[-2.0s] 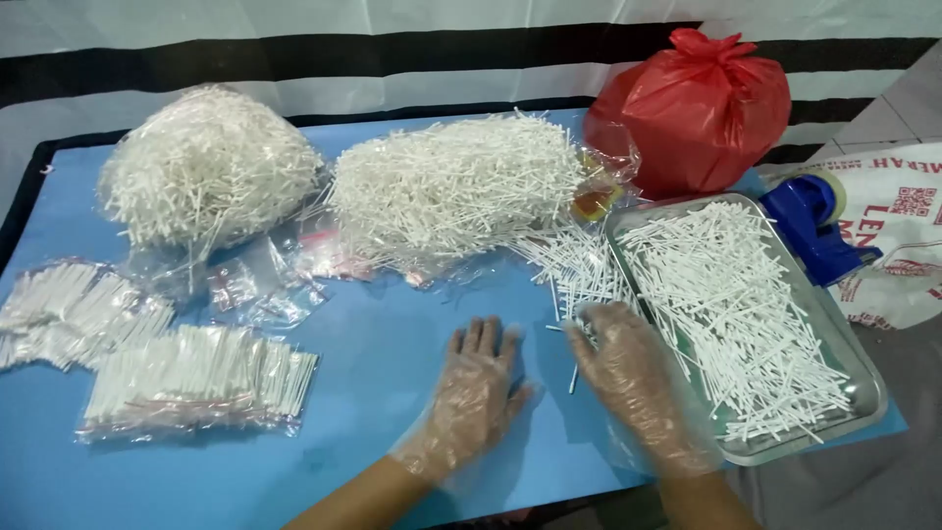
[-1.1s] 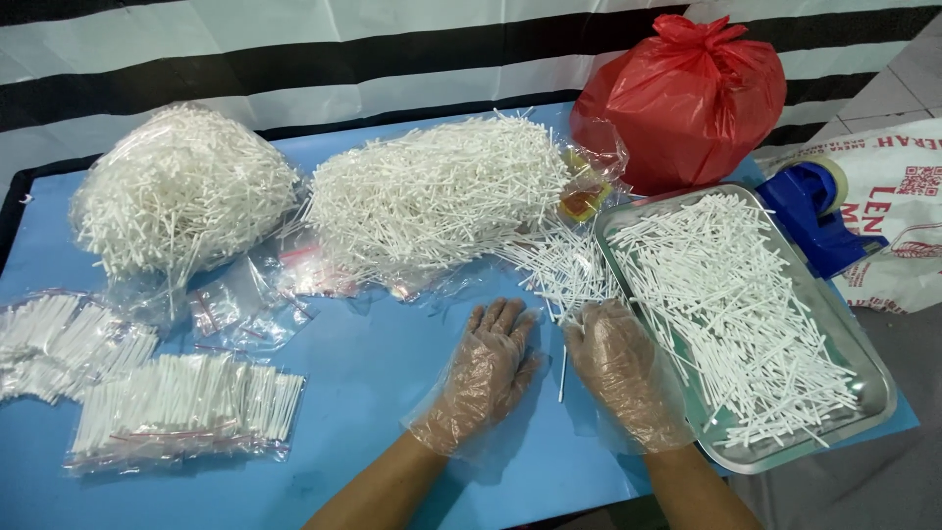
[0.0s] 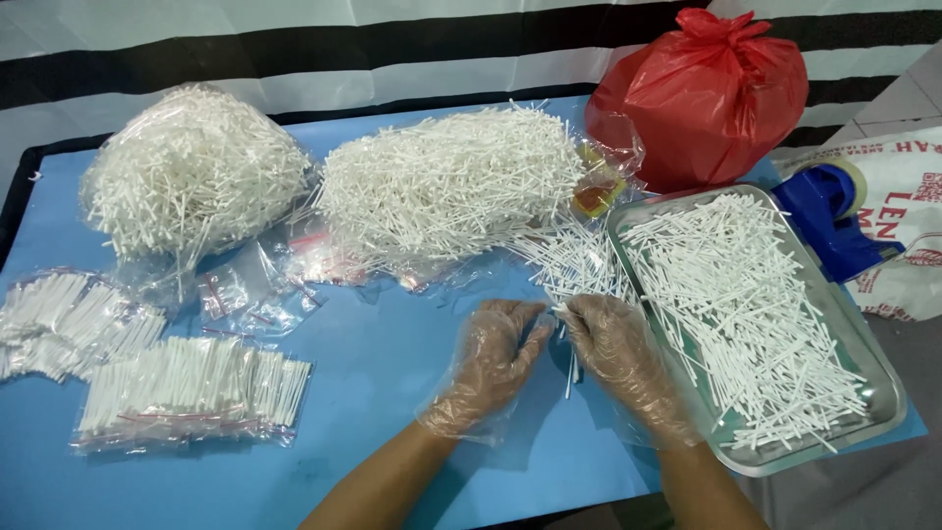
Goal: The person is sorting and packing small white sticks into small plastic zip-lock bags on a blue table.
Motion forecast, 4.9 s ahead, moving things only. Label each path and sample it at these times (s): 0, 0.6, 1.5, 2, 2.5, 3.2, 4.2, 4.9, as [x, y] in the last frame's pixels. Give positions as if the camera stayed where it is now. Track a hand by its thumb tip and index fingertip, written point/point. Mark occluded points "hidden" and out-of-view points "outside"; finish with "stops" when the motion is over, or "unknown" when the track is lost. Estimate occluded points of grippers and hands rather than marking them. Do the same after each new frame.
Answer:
small bunch of white sticks: [561, 311] [523, 308] [519, 307] [500, 300] [502, 300] [497, 309] [474, 287] [496, 303]
left hand: [549, 328]/[546, 305] [535, 310]/[536, 300] [503, 292]/[510, 300] [522, 301]/[522, 313] [512, 304]/[520, 310] [510, 309]/[515, 315] [494, 283]/[488, 294] [507, 299]/[498, 325]
right hand: [564, 313]/[564, 313] [539, 318]/[539, 323] [535, 322]/[534, 301] [516, 320]/[520, 334] [525, 325]/[535, 353] [500, 269]/[487, 294] [494, 295]/[498, 319] [492, 297]/[505, 295]

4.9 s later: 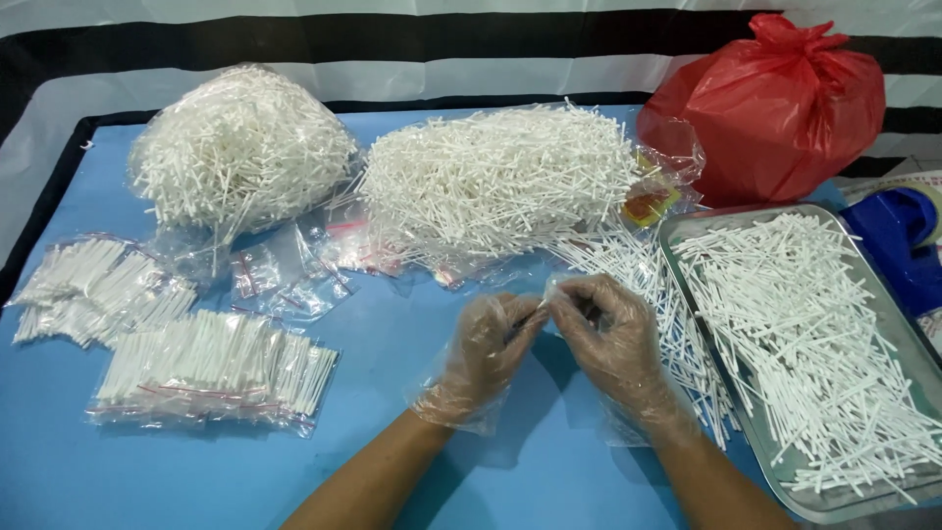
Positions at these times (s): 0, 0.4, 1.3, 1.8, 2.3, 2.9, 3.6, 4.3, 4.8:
small bunch of white sticks: [546, 302] [544, 301] [529, 286] [518, 289] [548, 312] [553, 315] [524, 290] [547, 310] [543, 315]
left hand: [560, 298]/[546, 326] [523, 306]/[516, 336] [532, 279]/[538, 279] [526, 283]/[541, 284] [549, 315]/[561, 334] [550, 320]/[556, 345] [525, 287]/[540, 295] [568, 314]/[577, 317] [560, 311]/[556, 277]
right hand: [542, 295]/[555, 295] [554, 290]/[549, 303] [549, 296]/[549, 305] [525, 318]/[530, 323] [564, 289]/[545, 276] [585, 283]/[574, 284] [531, 307]/[531, 309] [574, 292]/[552, 271] [550, 296]/[536, 288]

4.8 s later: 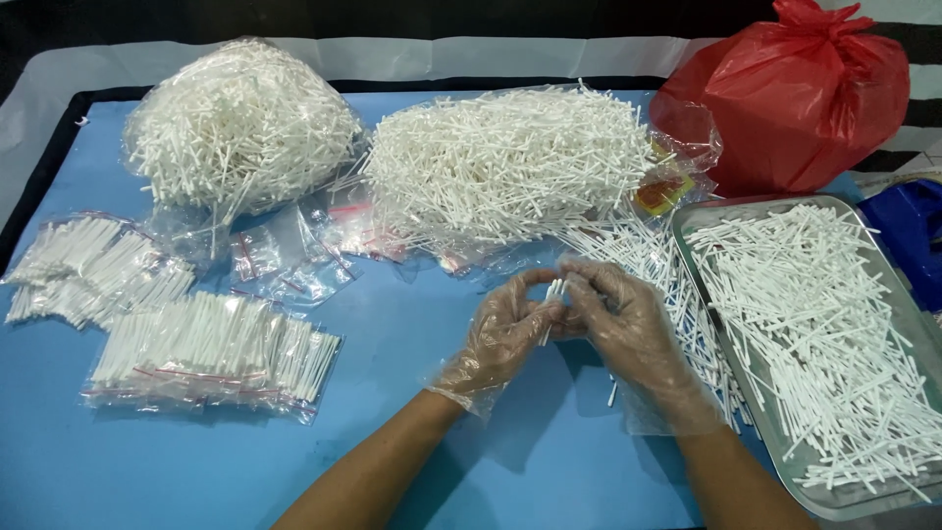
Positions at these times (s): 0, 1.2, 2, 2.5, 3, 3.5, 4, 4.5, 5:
small bunch of white sticks: [552, 303] [566, 290] [526, 263] [533, 271] [539, 273] [556, 283] [549, 273] [552, 275] [554, 282]
left hand: [570, 299]/[566, 264] [574, 306]/[580, 315] [528, 271]/[534, 280] [539, 283]/[546, 291] [542, 285]/[550, 296] [562, 296]/[568, 311] [555, 284]/[565, 291] stops
right hand: [561, 283]/[546, 275] [592, 266]/[571, 288] [570, 324]/[577, 317] [585, 290]/[589, 293] [604, 272]/[600, 268] [600, 265]/[597, 262] [588, 276]/[601, 278] [544, 302]/[553, 317] [547, 305]/[558, 319]

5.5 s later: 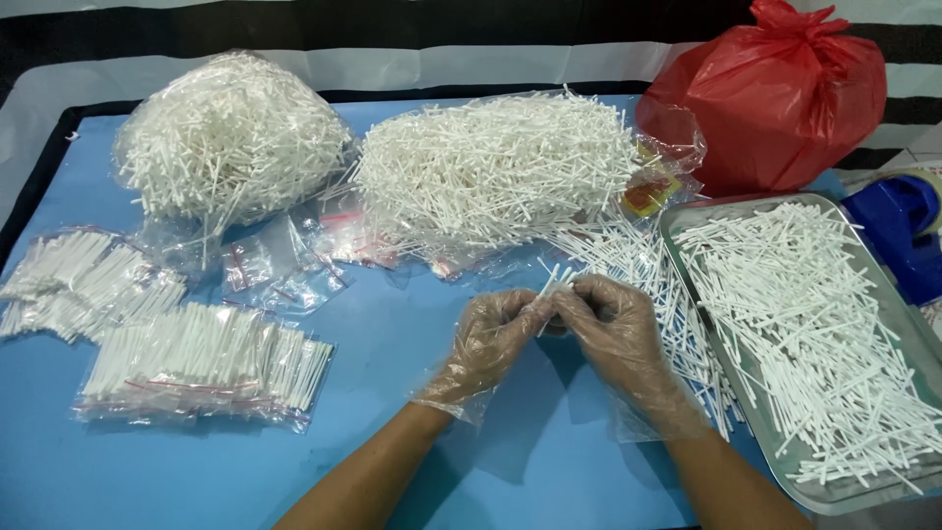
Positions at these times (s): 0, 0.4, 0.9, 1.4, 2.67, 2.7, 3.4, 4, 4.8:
small bunch of white sticks: [553, 290] [557, 295] [557, 299] [555, 305] [454, 381] [469, 363] stops
small bunch of white sticks: hidden hidden hidden hidden [551, 288] [551, 288] [538, 295] [511, 323] [518, 332]
left hand: [565, 297]/[571, 313] [565, 305]/[570, 320] [576, 310]/[579, 311] [571, 330]/[571, 319] [474, 354]/[458, 334] [474, 353]/[458, 333] [470, 327]/[471, 310] [467, 330]/[488, 291] [500, 351]/[475, 379]
right hand: [539, 287]/[546, 309] [549, 286]/[551, 307] [550, 293]/[559, 312] [535, 296]/[546, 325] [493, 343]/[503, 352] [501, 338]/[510, 346] [555, 309]/[561, 318] [530, 315]/[526, 318] [524, 318]/[524, 320]

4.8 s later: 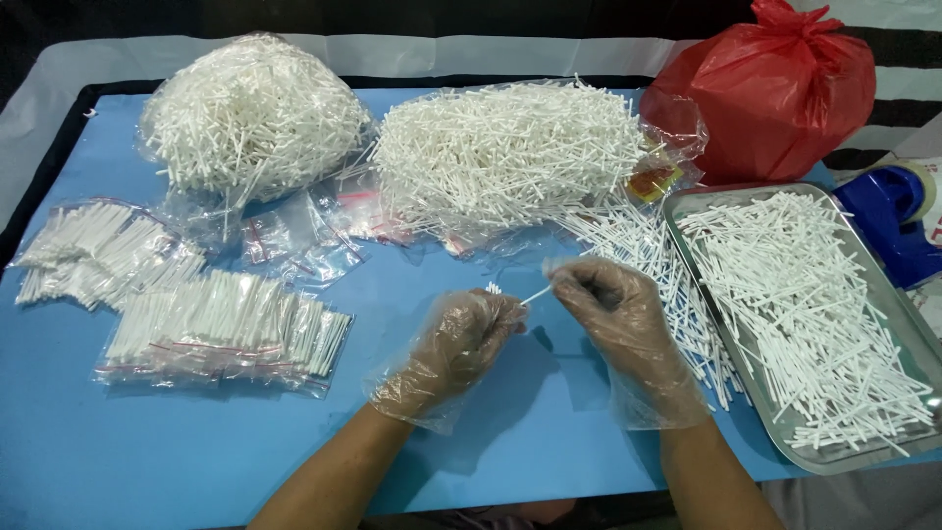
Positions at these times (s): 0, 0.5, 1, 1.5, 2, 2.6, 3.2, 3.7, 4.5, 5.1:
small bunch of white sticks: [536, 294] [506, 286] [502, 287] [507, 292] [512, 293] [522, 303] [525, 312] [527, 315] [508, 305] [501, 295]
left hand: [516, 316]/[493, 343] [531, 291]/[529, 297] [507, 281]/[514, 293] [511, 289]/[516, 302] [514, 287]/[519, 303] [529, 298]/[532, 306] [530, 303]/[534, 317] [535, 312]/[538, 322] [530, 299]/[522, 308] [533, 301]/[525, 295]
right hand: [543, 278]/[543, 281] [523, 292]/[522, 297] [608, 290]/[616, 286] [619, 304]/[620, 304] [543, 305]/[546, 315] [533, 303]/[537, 312] [556, 279]/[563, 284] [545, 289]/[555, 290] [526, 310]/[529, 310] [522, 309]/[526, 312]

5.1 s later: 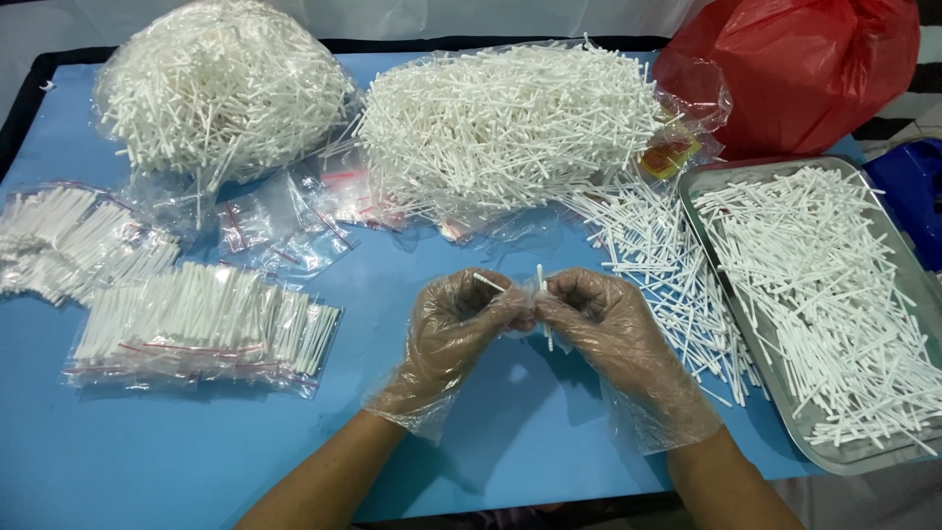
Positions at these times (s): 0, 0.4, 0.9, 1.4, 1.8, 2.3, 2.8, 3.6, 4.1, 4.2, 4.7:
small bunch of white sticks: [500, 289] [532, 310] [515, 304] [522, 314] [521, 321] [488, 280] [492, 284] [498, 279] [492, 271] [496, 272] [522, 305]
left hand: [535, 296]/[526, 289] [532, 317]/[538, 321] [523, 294]/[532, 307] [547, 316]/[548, 333] [541, 317]/[543, 332] [491, 281]/[502, 301] [496, 280]/[503, 308] [507, 272]/[513, 285] [502, 265]/[510, 279] [502, 268]/[509, 284] [525, 305]/[528, 317]
right hand: [523, 303]/[527, 306] [534, 300]/[543, 305] [529, 289]/[543, 303] [540, 282]/[544, 243] [534, 288]/[513, 274] [628, 273]/[630, 258] [632, 274]/[634, 268] [536, 279]/[543, 285] [528, 301]/[526, 312] [531, 306]/[529, 318] [536, 305]/[533, 310]

